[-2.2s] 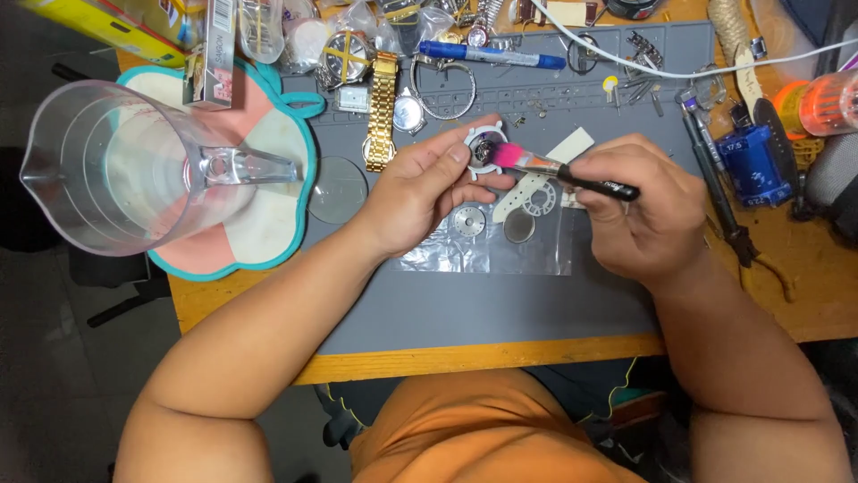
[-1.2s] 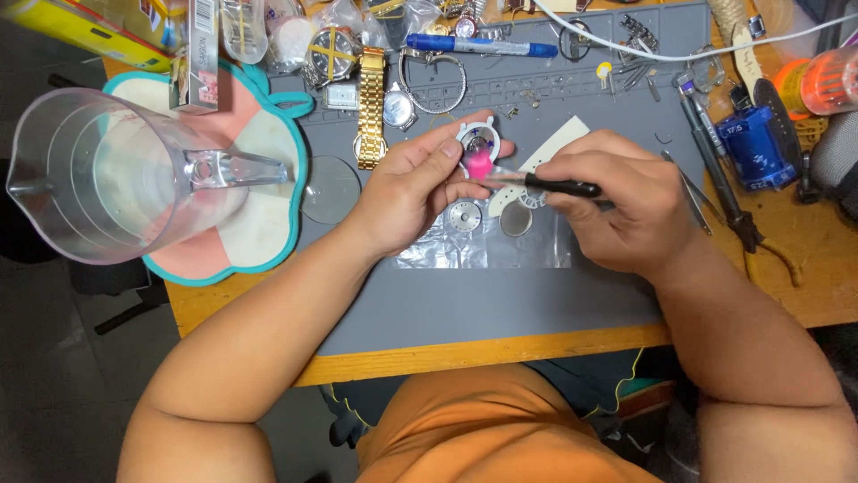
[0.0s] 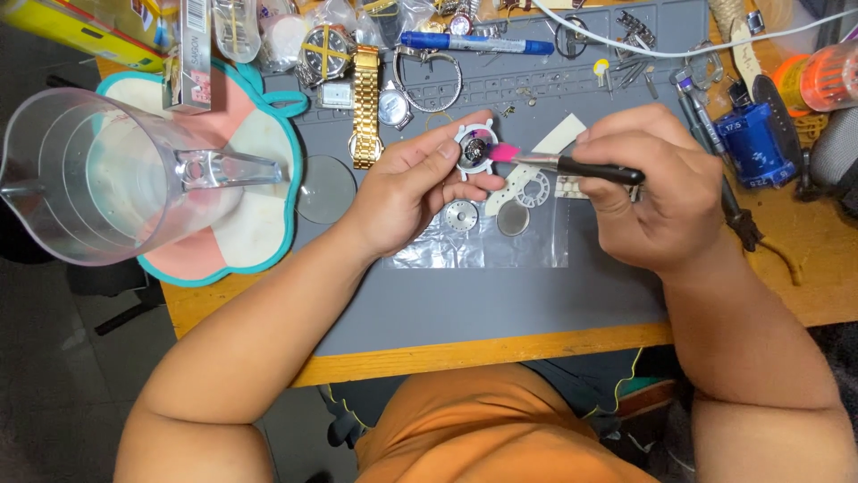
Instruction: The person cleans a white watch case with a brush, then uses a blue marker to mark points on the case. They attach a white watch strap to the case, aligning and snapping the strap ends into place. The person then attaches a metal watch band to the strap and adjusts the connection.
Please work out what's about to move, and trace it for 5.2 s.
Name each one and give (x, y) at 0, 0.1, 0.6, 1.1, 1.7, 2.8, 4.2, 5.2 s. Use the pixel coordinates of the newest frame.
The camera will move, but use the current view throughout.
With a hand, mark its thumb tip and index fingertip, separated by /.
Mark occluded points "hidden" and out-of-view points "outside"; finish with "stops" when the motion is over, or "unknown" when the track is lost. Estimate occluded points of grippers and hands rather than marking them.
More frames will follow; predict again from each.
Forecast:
white watch case: (475, 149) (477, 145) (471, 148) (470, 154) (475, 150) (488, 165) stops
pink-bristled brush with black handle: (563, 164) (547, 174) (636, 106) (635, 119) (634, 135) stops
blue marker pen: (476, 44) (476, 44) (476, 44) (442, 50) (573, 129) (601, 205) (553, 214) (557, 211)
blue marker cap: (424, 40) (424, 40) (424, 40) (419, 49) (552, 128) hidden (566, 149) (566, 149)
left hand: (455, 147)/(485, 117) (458, 147)/(486, 112) (451, 146)/(485, 118) (448, 150)/(483, 124) (452, 144)/(489, 118) (464, 186)/(501, 137) (473, 179)/(501, 142) (475, 179)/(503, 141)
right hand: (589, 183)/(582, 151) (567, 195)/(558, 164) (624, 112)/(626, 85) (447, 54)/(434, 34) (564, 142)/(570, 126) (535, 196)/(534, 169) (483, 206)/(501, 186) (488, 202)/(506, 185)

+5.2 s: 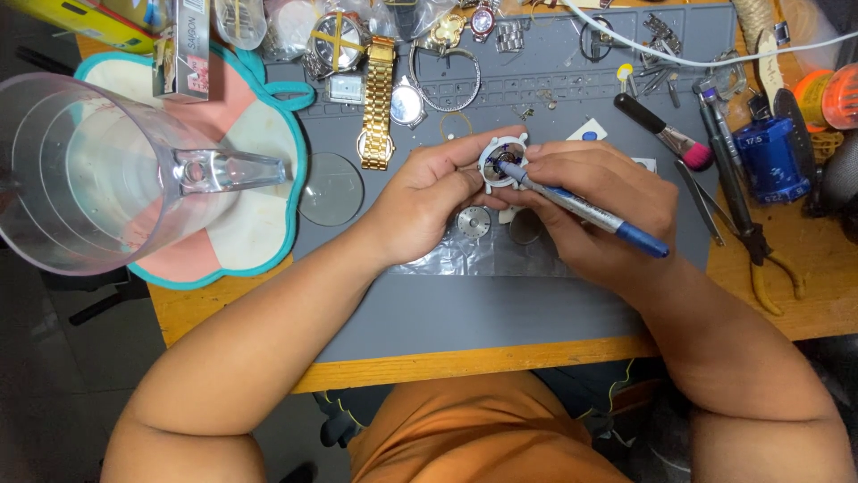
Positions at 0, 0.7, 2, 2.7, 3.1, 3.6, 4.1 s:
white watch case: (504, 161) (502, 161) (496, 152) (487, 148) stops
blue marker pen: (583, 208) (578, 218) (651, 199) (580, 214) (587, 217) (684, 147) (619, 168)
blue marker cap: (590, 137) (590, 137) (590, 137) (590, 137) (590, 137) (590, 137) (592, 165)
left hand: (491, 171)/(521, 132) (488, 170)/(517, 131) (474, 168)/(511, 124) (464, 158)/(500, 117) (462, 159)/(498, 116) (476, 155)/(506, 124) (493, 180)/(509, 120)
right hand: (512, 195)/(533, 178) (516, 203)/(519, 184) (609, 151)/(594, 146) (552, 204)/(547, 190) (551, 209)/(557, 201) (718, 131)/(659, 112) (585, 174)/(596, 152)

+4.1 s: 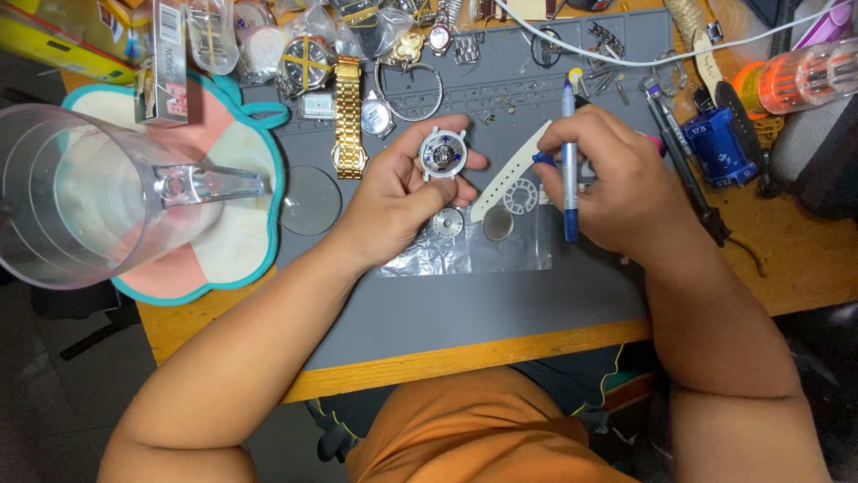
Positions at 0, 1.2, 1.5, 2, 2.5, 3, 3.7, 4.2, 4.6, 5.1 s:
white watch case: (442, 154) (438, 160) (435, 160) (436, 162) (438, 155) (440, 156) (418, 187) (414, 174) (429, 182) (429, 182)
blue marker pen: (570, 161) (620, 167) (623, 169) (581, 180) (600, 162) (671, 131) (627, 95) (639, 129) stops
blue marker cap: (544, 160) (488, 180) (486, 179) (500, 181) (552, 164) (615, 95) (618, 67) (626, 97) stops
worn white strap with buckle: (562, 194) (562, 194) (562, 194) (562, 194) (562, 194) (562, 194) (562, 194) (556, 182) (536, 181) (522, 190)
left hand: (456, 180)/(466, 124) (475, 193)/(467, 140) (473, 193)/(465, 138) (473, 196)/(464, 141) (447, 183)/(459, 125) (443, 183)/(454, 117) (435, 215)/(430, 152) (442, 207)/(407, 148) (446, 203)/(418, 126) (499, 202)/(506, 149)
right hand: (541, 169)/(547, 147) (602, 156)/(564, 114) (589, 154)/(550, 157) (535, 178)/(515, 167) (565, 156)/(558, 159) (629, 108)/(618, 101) (612, 142)/(587, 117) (561, 194)/(570, 175) (529, 196)/(523, 165) (532, 204)/(534, 163)

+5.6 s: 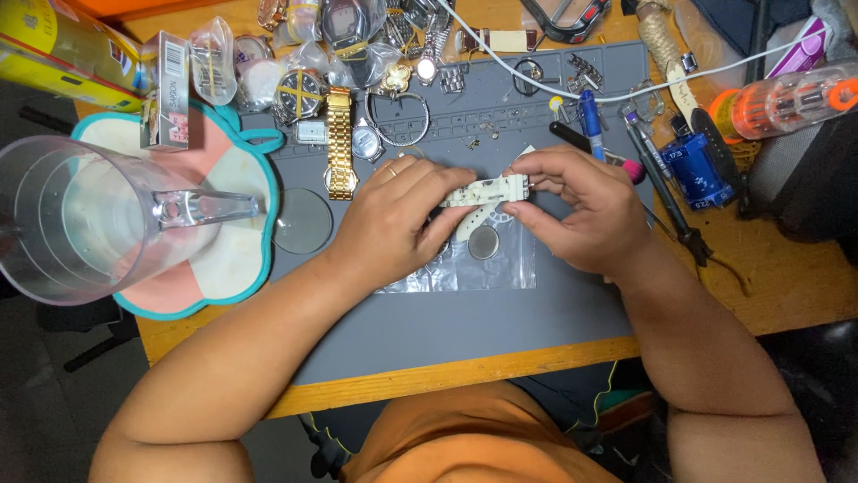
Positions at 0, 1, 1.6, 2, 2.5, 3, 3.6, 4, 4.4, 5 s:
worn white strap with buckle: (487, 192) (490, 204) (473, 217) (472, 219) (466, 222) (463, 236) (482, 235) (478, 237) (463, 217) (468, 198)
left hand: (474, 203)/(478, 176) (486, 219)/(480, 193) (489, 223)/(488, 213) (487, 221)/(488, 213) (485, 220)/(481, 223) (486, 240)/(478, 241) (490, 239)/(488, 232) (489, 241)/(488, 235) (470, 217)/(476, 215) (477, 198)/(472, 196)
right hand: (511, 203)/(516, 163) (503, 213)/(503, 183) (510, 210)/(496, 201) (487, 226)/(485, 199) (485, 228)/(483, 213) (496, 234)/(480, 233) (504, 240)/(502, 229) (502, 244)/(512, 237) (513, 228)/(523, 234) (506, 202)/(516, 154)

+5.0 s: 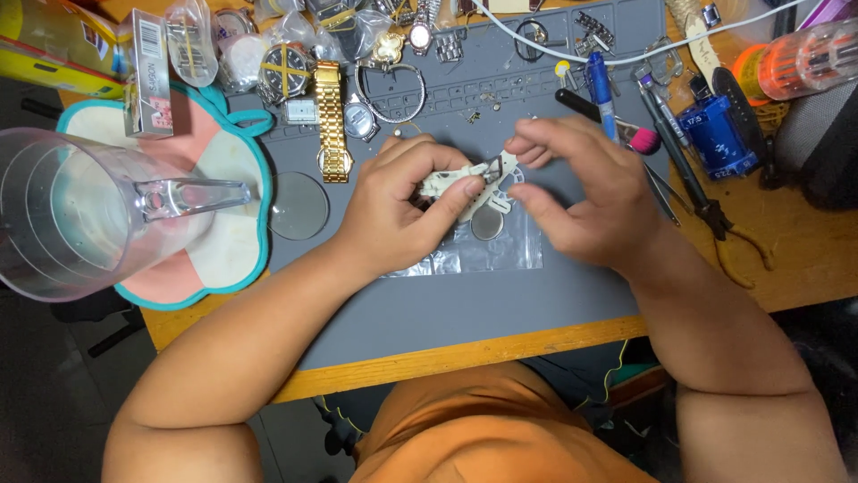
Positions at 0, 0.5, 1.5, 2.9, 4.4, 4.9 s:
worn white strap with buckle: (465, 177) (471, 198) (468, 193) (471, 167) (497, 202) (524, 175)
white strap keeper loop: hidden (496, 204) (498, 189) (536, 199) stops
left hand: (477, 177)/(471, 174) (471, 200)/(480, 194) (476, 187)/(494, 189) (449, 195)/(484, 154) (484, 225)/(481, 185) (409, 221)/(397, 194)
right hand: (509, 180)/(519, 126) (488, 211)/(486, 172) (507, 189)/(521, 156) (554, 191)/(534, 169) (498, 221)/(497, 181) (520, 185)/(525, 162)

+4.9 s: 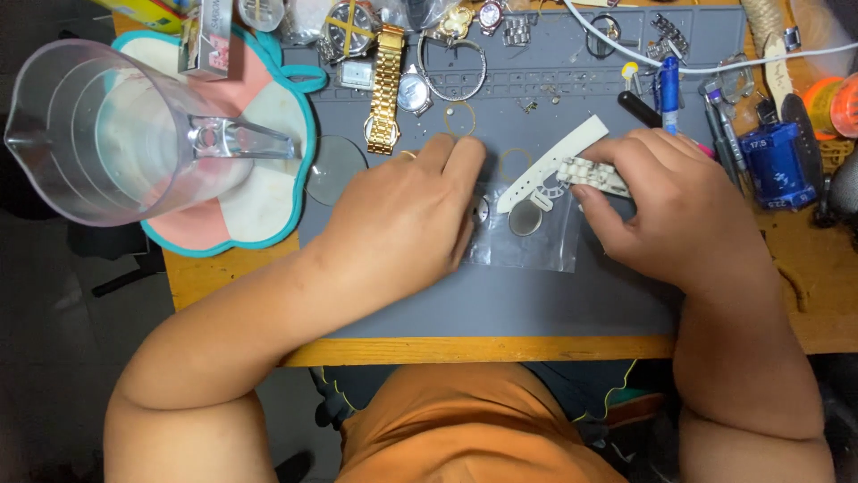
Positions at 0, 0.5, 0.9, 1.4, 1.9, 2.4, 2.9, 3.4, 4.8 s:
white watch case: (459, 161) (453, 167) (500, 136) (530, 148) (510, 145) (519, 151) (535, 160) (540, 161) (543, 157)
worn white strap with buckle: (594, 176) (570, 240) (584, 248) stops
round metal case back: (524, 217) (524, 217) (522, 222) (564, 191) (596, 151) (589, 154) (569, 168) (575, 171) (587, 166)
left hand: (465, 207)/(459, 176) (443, 203)/(423, 169) (499, 176)/(501, 120) (524, 187)/(530, 122) (508, 178)/(516, 119) (515, 184)/(519, 128) (533, 200)/(538, 133) stops
right hand: (583, 186)/(594, 163) (562, 256)/(563, 233) (529, 236)/(524, 201) (576, 192)/(581, 187) (612, 157)/(617, 149) (611, 173)/(614, 152) (585, 183)/(592, 138) (583, 187)/(607, 125) (594, 175)/(615, 156)

